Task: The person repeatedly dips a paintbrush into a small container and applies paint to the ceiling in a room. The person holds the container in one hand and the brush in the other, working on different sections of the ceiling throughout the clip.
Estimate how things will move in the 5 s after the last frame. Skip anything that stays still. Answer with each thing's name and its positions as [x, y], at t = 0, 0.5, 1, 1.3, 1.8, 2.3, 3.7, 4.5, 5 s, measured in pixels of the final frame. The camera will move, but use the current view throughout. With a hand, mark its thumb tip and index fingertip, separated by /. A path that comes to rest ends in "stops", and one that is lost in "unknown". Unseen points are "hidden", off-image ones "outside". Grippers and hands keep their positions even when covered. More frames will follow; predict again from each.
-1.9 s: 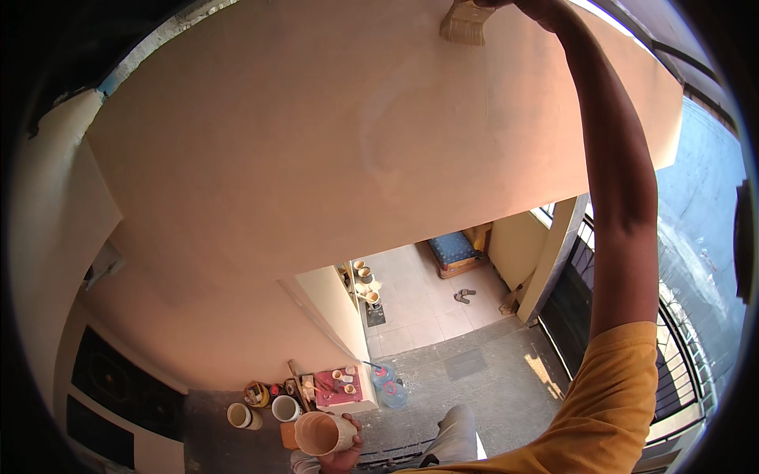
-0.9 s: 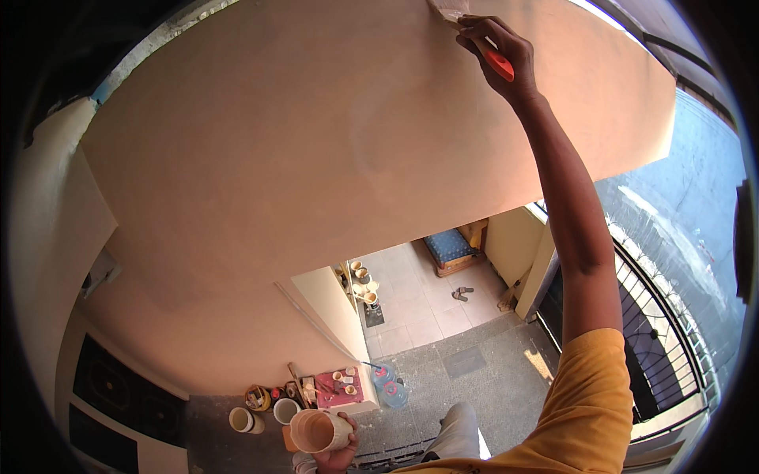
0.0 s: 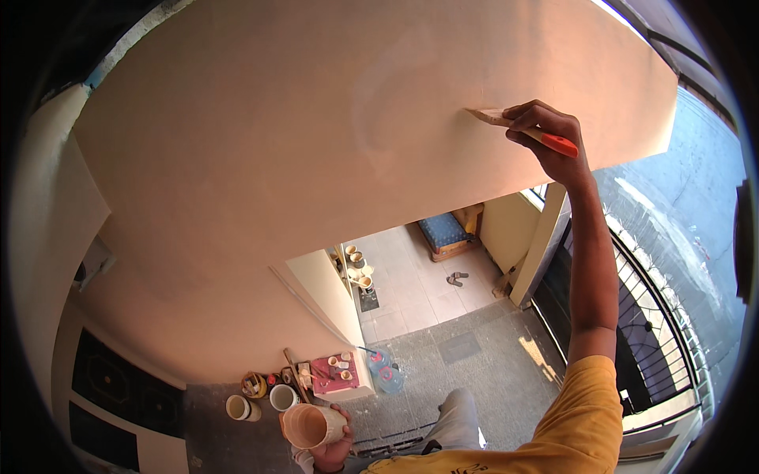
wooden paintbrush with red-tipped handle: [524, 128] [549, 26] [454, 134] [515, 54] [454, 186] [376, 240] [460, 251] [491, 235] [412, 312]
small plastic paint container: [312, 425] [313, 428] [311, 428] [312, 431] [312, 433] [309, 430] [305, 434] [304, 449] [334, 433]
left hand: [304, 423]/[317, 406] [305, 424]/[318, 406] [302, 423]/[316, 406] [304, 427]/[315, 410] [304, 429]/[316, 410] [302, 426]/[317, 408] [303, 427]/[318, 409] [300, 441]/[313, 423] [310, 434]/[325, 418]
right hand: [511, 132]/[515, 126] [527, 34]/[529, 28] [445, 142]/[446, 132] [497, 59]/[502, 52] [452, 192]/[457, 183] [382, 238]/[383, 235] [454, 248]/[459, 247] [480, 234]/[483, 234] [421, 308]/[425, 300]

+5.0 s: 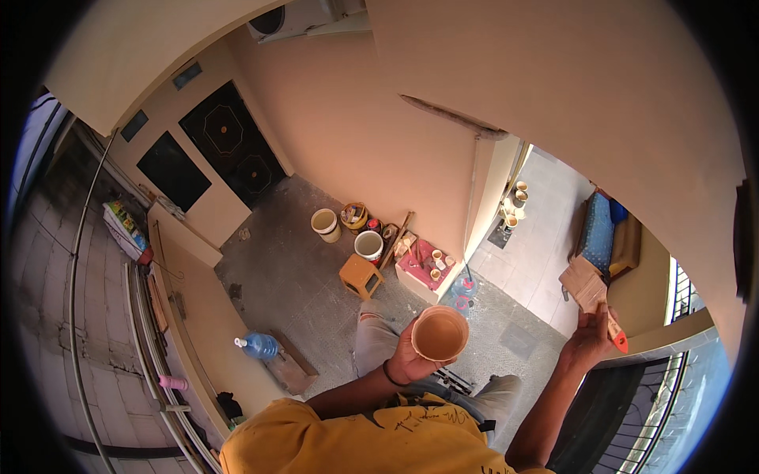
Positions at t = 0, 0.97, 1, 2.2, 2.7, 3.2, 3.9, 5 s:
wooden paintbrush with red-tipped handle: [595, 302] [557, 332] [552, 341] [460, 335] [501, 335] [463, 331] [491, 322] [493, 322]
small plastic paint container: [440, 334] [443, 334] [444, 336] [452, 343] [451, 339] [449, 334] [460, 326] [441, 324]
right hand: [607, 307]/[609, 304] [575, 341]/[586, 324] [568, 347]/[584, 331] [455, 339]/[462, 332] [499, 334]/[512, 325] [455, 334]/[462, 322] [477, 325]/[486, 316] [516, 319]/[508, 320]

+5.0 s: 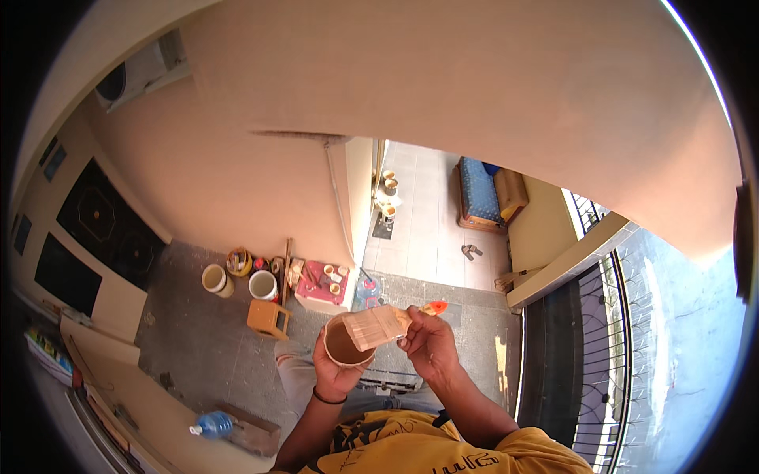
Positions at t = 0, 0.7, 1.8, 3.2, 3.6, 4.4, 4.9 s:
wooden paintbrush with red-tipped handle: [396, 320] [612, 184] [661, 141] [631, 156] [627, 110] [620, 63] [652, 47]
small plastic paint container: [349, 340] [331, 348] [309, 357] [321, 363] [319, 357] [320, 351] [322, 343]
left hand: [319, 330]/[348, 318] [310, 340]/[346, 333] [288, 352]/[319, 343] [302, 357]/[333, 347] [300, 350]/[330, 341] [302, 345]/[331, 336] [303, 337]/[333, 327]
right hand: [417, 309]/[411, 312] [622, 201]/[624, 194] [656, 128]/[663, 129] [623, 152]/[629, 148] [621, 110]/[627, 104] [620, 62]/[622, 55] [646, 47]/[649, 43]

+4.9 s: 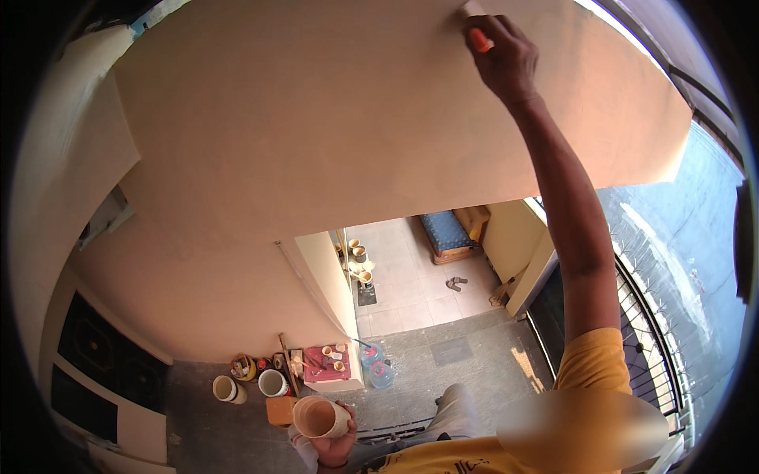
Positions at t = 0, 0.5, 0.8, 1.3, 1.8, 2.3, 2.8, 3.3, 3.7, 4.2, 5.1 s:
wooden paintbrush with red-tipped handle: [476, 26] [569, 3] [336, 3] outside [249, 94] [542, 157] [388, 234] [465, 205] [298, 267] [534, 54] [442, 112]
small plastic paint container: [319, 418] [322, 425] [318, 420] [319, 430] [320, 431] [312, 439] [310, 434] [310, 438] [303, 449] [316, 446] hidden
left hand: [302, 419]/[324, 403] [305, 423]/[326, 406] [304, 422]/[325, 404] [300, 431]/[319, 414] [307, 428]/[321, 411] [300, 436]/[314, 421] [300, 428]/[316, 412] [301, 433]/[313, 416] [292, 443]/[301, 424] [301, 442]/[313, 425] unknown
right hand: [471, 31]/[470, 25] outside [340, 13]/[336, 0] outside [244, 110]/[244, 98] [533, 148]/[538, 145] [381, 238]/[386, 234] [456, 206]/[460, 204] [303, 273]/[297, 269] [517, 51]/[523, 45] outside

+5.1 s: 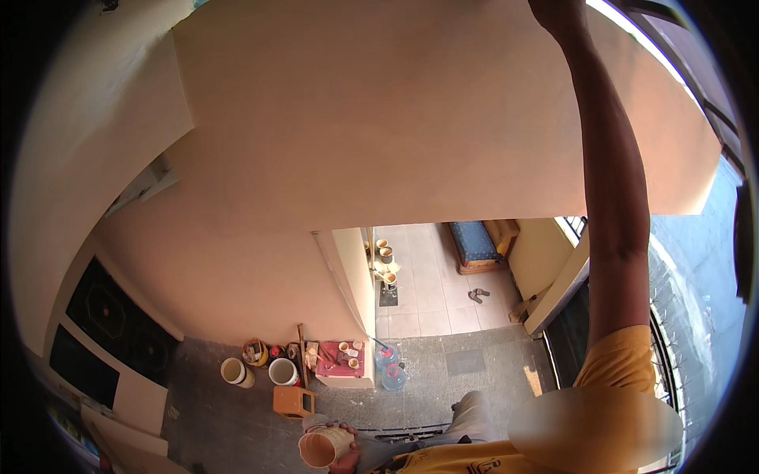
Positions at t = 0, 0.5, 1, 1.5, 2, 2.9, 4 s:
wooden paintbrush with red-tipped handle: [520, 127] [465, 158] [576, 97] [621, 162] [516, 206] [369, 129] [454, 372]
small plastic paint container: hidden hidden hidden hidden [313, 447] [331, 452] [326, 439]
right hand: outside [459, 161]/[462, 158] [573, 100]/[573, 98] [610, 157]/[613, 156] [507, 207]/[512, 202] [360, 138]/[360, 127] [463, 369]/[460, 368]

